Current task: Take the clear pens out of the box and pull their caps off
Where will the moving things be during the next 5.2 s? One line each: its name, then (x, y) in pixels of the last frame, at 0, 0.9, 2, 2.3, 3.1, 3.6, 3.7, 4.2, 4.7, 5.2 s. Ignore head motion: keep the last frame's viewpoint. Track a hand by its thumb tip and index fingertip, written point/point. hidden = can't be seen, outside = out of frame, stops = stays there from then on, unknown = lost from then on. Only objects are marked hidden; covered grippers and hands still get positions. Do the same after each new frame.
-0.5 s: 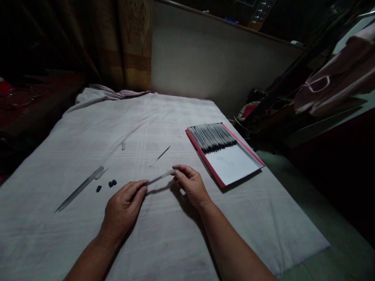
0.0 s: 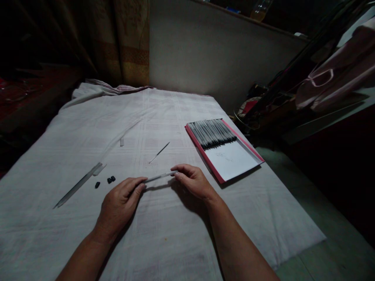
clear pen barrel: (156, 178) (136, 167) (121, 178) (127, 180) (127, 180) (130, 180) (132, 179) (71, 173) (124, 167) (153, 182)
clear pen cap: (173, 173) (177, 166) (157, 176) (155, 180) (155, 182) (155, 182) (155, 182) (102, 187) hidden hidden
black pen end plug: (113, 179) (113, 179) (113, 179) (113, 179) (113, 179) (113, 179) (113, 179) (113, 179) (141, 176) (171, 174)
left hand: (144, 185)/(147, 181) (137, 178)/(137, 178) (137, 178)/(133, 176) (143, 181)/(137, 180) (138, 177)/(139, 178) (142, 178)/(141, 180) (140, 177)/(140, 180) (67, 171)/(83, 175) (125, 174)/(127, 174) (148, 190)/(152, 185)
right hand: (173, 174)/(169, 171) (176, 166)/(177, 164) (156, 181)/(158, 177) (154, 185)/(156, 181) (153, 185)/(152, 182) (152, 185)/(151, 183) (151, 184)/(151, 183) (120, 185)/(117, 177) (136, 180)/(132, 177) (169, 173)/(169, 171)

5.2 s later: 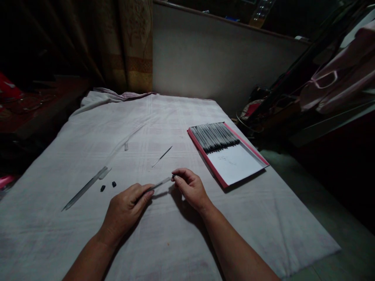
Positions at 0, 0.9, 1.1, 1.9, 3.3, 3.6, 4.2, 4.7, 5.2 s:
clear pen barrel: (156, 186) (157, 185) (157, 186) (158, 188) (161, 182) (162, 180) (160, 181) (213, 139) hidden
black pen end plug: (173, 178) (173, 179) (173, 179) (172, 182) (181, 173) hidden hidden hidden hidden
left hand: (151, 193)/(154, 189) (151, 193)/(154, 189) (152, 194)/(154, 189) (152, 195)/(154, 191) (147, 192)/(148, 190) (147, 191)/(149, 188) (147, 189)/(149, 187) (141, 184)/(139, 171) (141, 184)/(143, 175)
right hand: (171, 177)/(171, 174) (172, 179)/(171, 176) (172, 181)/(170, 178) (172, 182)/(170, 179) (180, 170)/(180, 173) (181, 169)/(183, 180) (176, 172)/(176, 171) (213, 136)/(213, 137) (208, 143)/(207, 144)

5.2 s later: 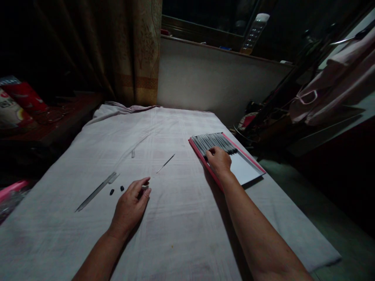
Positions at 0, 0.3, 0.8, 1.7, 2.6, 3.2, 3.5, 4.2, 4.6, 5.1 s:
clear pen barrel: hidden hidden hidden (184, 170) (151, 181) (151, 180) (150, 180) (112, 170) (145, 178) (153, 184)
thin black ink refill: (166, 163) (166, 163) (166, 163) (166, 163) (163, 166) (174, 161) (172, 162) hidden hidden hidden
black pen end plug: (122, 188) (122, 188) (122, 188) (122, 188) (122, 188) (122, 188) (122, 188) (122, 189) (159, 174) (164, 180)
left hand: (148, 189)/(149, 180) (148, 189)/(150, 182) (148, 190)/(151, 182) (149, 191)/(152, 182) (145, 188)/(147, 183) (145, 188)/(148, 182) (145, 188)/(148, 182) (109, 179)/(112, 169) (136, 187)/(143, 177) (144, 191)/(151, 182)
right hand: (208, 152)/(208, 153) (203, 169)/(203, 170) (203, 174)/(204, 173) (191, 177)/(191, 177) (168, 164)/(166, 164) (174, 157)/(176, 154) (171, 159)/(173, 157) (120, 194)/(124, 189) (157, 178)/(153, 176) (165, 183)/(160, 180)

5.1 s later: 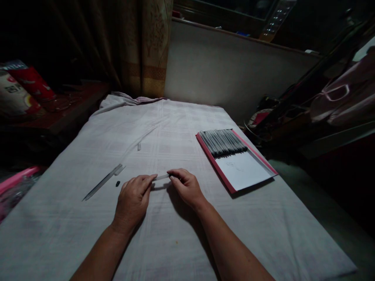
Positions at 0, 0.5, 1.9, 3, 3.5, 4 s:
clear pen barrel: (158, 178) (161, 180) (161, 180) (162, 182) (166, 179) (190, 169)
left hand: (149, 184)/(157, 176) (153, 185)/(159, 179) (152, 186)/(159, 180) (153, 186)/(160, 180) (159, 186)/(165, 179) (142, 147)/(135, 150)
right hand: (170, 178)/(165, 175) (171, 177)/(169, 184) (172, 179)/(171, 179) (172, 181)/(171, 185) (167, 180)/(164, 179) (197, 171)/(193, 172)

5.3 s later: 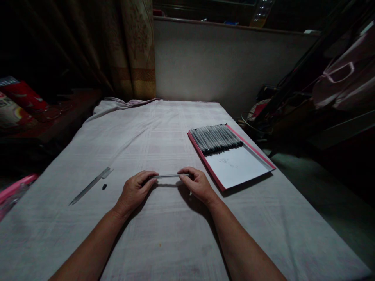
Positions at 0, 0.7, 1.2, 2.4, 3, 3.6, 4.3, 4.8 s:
clear pen barrel: (168, 176) (166, 176) (219, 139) hidden hidden hidden hidden hidden
clear pen barrel: (91, 186) (91, 186) (91, 186) (96, 183) (89, 173) (78, 172) (97, 171) (106, 175)
thin black ink refill: hidden hidden hidden hidden (95, 189) (95, 193) (133, 159) (129, 166)
left hand: (156, 179)/(157, 177) (154, 178)/(155, 174) (130, 177)/(130, 169) (93, 185)/(94, 187) (88, 179)/(94, 175) (81, 176)/(85, 173) (94, 176)/(98, 171) (100, 180)/(106, 174)
right hand: (180, 176)/(177, 176) (176, 177)/(171, 178) (217, 136)/(215, 134) (138, 185)/(136, 183) (106, 177)/(106, 175) (106, 179)/(108, 175) (145, 157)/(143, 159) (143, 160)/(148, 160)

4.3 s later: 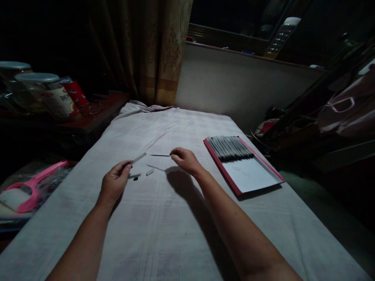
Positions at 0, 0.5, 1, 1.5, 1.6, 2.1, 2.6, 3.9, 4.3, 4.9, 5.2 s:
clear pen barrel: (132, 162) (139, 166) (137, 168) (122, 159) (125, 160) (156, 174) (159, 177) stops
black pen end plug: (136, 179) (136, 179) (136, 179) (154, 176) (158, 175) (176, 172) (173, 176) stops
left hand: (131, 166)/(131, 162) (135, 170)/(137, 166) (135, 171)/(136, 168) (123, 163)/(122, 160) (125, 165)/(124, 161) (150, 178)/(152, 175) (154, 180)/(154, 178) stops
right hand: (172, 156)/(169, 157) (176, 156)/(178, 158) (163, 157)/(164, 152) (133, 182)/(134, 181) (135, 180)/(135, 181) (175, 174)/(173, 171) (174, 178)/(170, 176) (174, 179)/(172, 181) stops

